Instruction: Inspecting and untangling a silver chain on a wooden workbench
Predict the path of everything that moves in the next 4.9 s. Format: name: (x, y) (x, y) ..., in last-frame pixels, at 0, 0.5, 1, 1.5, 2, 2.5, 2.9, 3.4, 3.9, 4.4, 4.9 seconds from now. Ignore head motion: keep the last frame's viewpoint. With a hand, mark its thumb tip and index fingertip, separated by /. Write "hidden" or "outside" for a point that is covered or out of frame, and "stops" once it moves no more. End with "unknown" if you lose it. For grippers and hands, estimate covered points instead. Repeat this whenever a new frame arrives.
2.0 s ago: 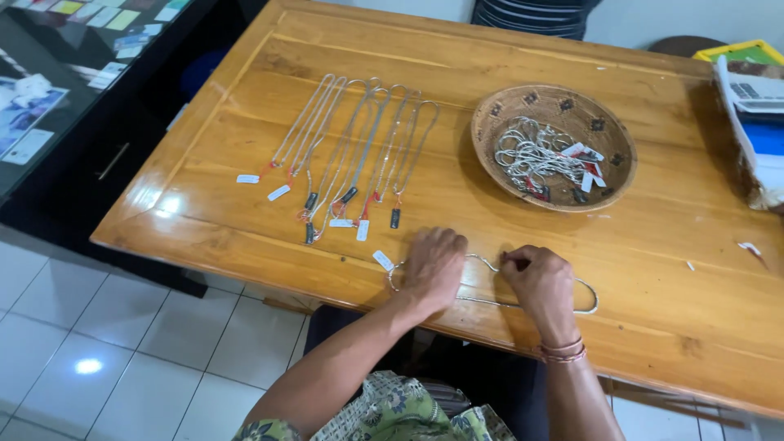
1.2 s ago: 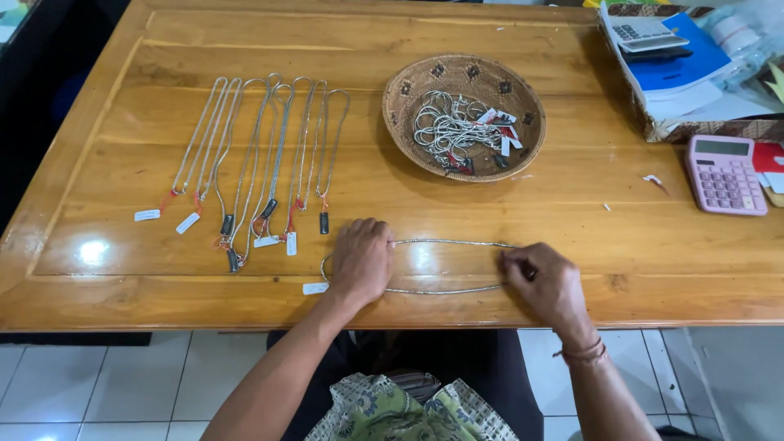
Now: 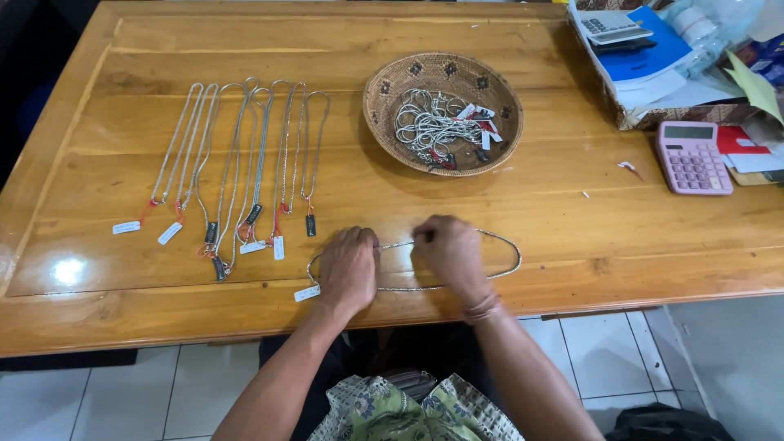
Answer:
silver chain with white tag: (410, 262) (418, 259) (422, 252) (415, 253) (415, 256) (415, 259) (442, 252) (448, 255) (446, 258) (435, 262) (437, 263)
small dark red polishing cloth: (424, 235) (435, 275) (473, 227) (428, 224) (408, 233) (423, 237) (520, 230) (519, 242) (524, 245) (488, 242) (511, 246)
left hand: (376, 251)/(371, 252) (411, 245)/(407, 237) (383, 238)/(374, 239) (381, 241)/(372, 243) (382, 241)/(374, 243) (383, 241)/(374, 243) (394, 242)/(398, 230) (421, 241)/(421, 244) (398, 233)/(395, 233) (412, 235)/(412, 234) (415, 234)/(412, 238)
right hand: (419, 237)/(415, 232) (431, 274)/(425, 266) (468, 227)/(466, 219) (423, 225)/(421, 217) (403, 234)/(401, 229) (418, 238)/(416, 234) (511, 232)/(511, 227) (514, 243)/(515, 237) (515, 242)/(517, 239) (481, 243)/(480, 236) (507, 249)/(506, 247)

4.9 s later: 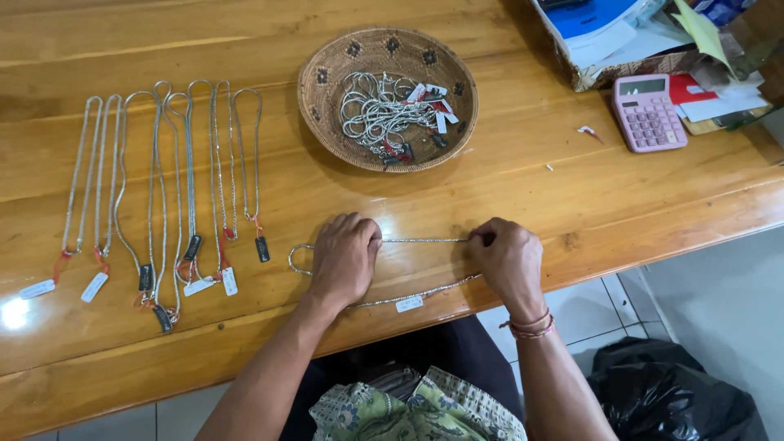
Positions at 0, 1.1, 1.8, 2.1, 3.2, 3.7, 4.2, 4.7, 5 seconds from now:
silver chain with white tag: (407, 267) (390, 264) (396, 270) (389, 274) (375, 281) (377, 280) (393, 285) (384, 289) (383, 287)
small dark red polishing cloth: (480, 238) (533, 267) (481, 273) (474, 277) (448, 270) (454, 276) (474, 254) (446, 285) (442, 291)
left hand: (378, 241)/(375, 245) (473, 273)/(470, 271) (476, 298)/(464, 261) (468, 306)/(465, 265) (451, 311)/(434, 260) (448, 309)/(426, 256) (459, 332)/(474, 325) (447, 318)/(458, 307) (444, 316)/(458, 311)
right hand: (476, 241)/(476, 239) (534, 268)/(536, 262) (483, 284)/(486, 277) (480, 285)/(481, 280) (462, 272)/(467, 273) (472, 273)/(469, 272) (472, 257)/(472, 259) (452, 290)/(456, 279) (448, 299)/(453, 290)

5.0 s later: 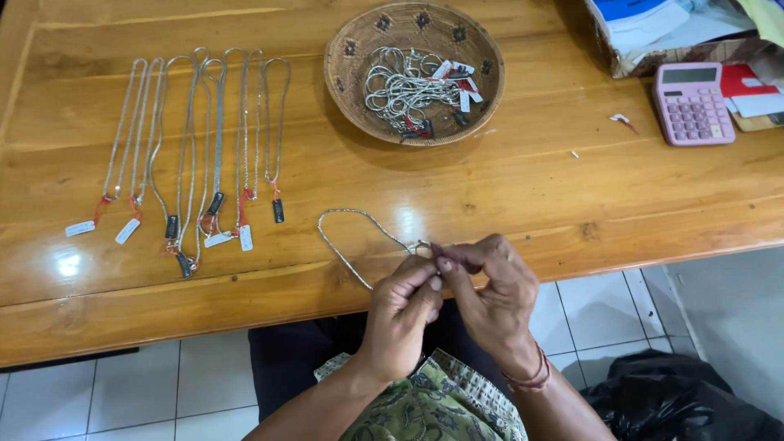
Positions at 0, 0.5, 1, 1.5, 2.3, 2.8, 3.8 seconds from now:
small dark red polishing cloth: (440, 256) (447, 271) (449, 250) (433, 259) (445, 256) (447, 265) (443, 277)
left hand: (440, 282)/(454, 278) (444, 287)/(446, 306) (440, 282)/(455, 261) (438, 278)/(448, 285) (440, 291)/(458, 273) (443, 315)/(460, 265) (434, 333)/(446, 323)
right hand: (445, 265)/(450, 255) (450, 282)/(453, 271) (454, 252)/(457, 249) (437, 266)/(439, 259) (452, 259)/(455, 258) (453, 270)/(454, 258) (433, 304)/(435, 296)

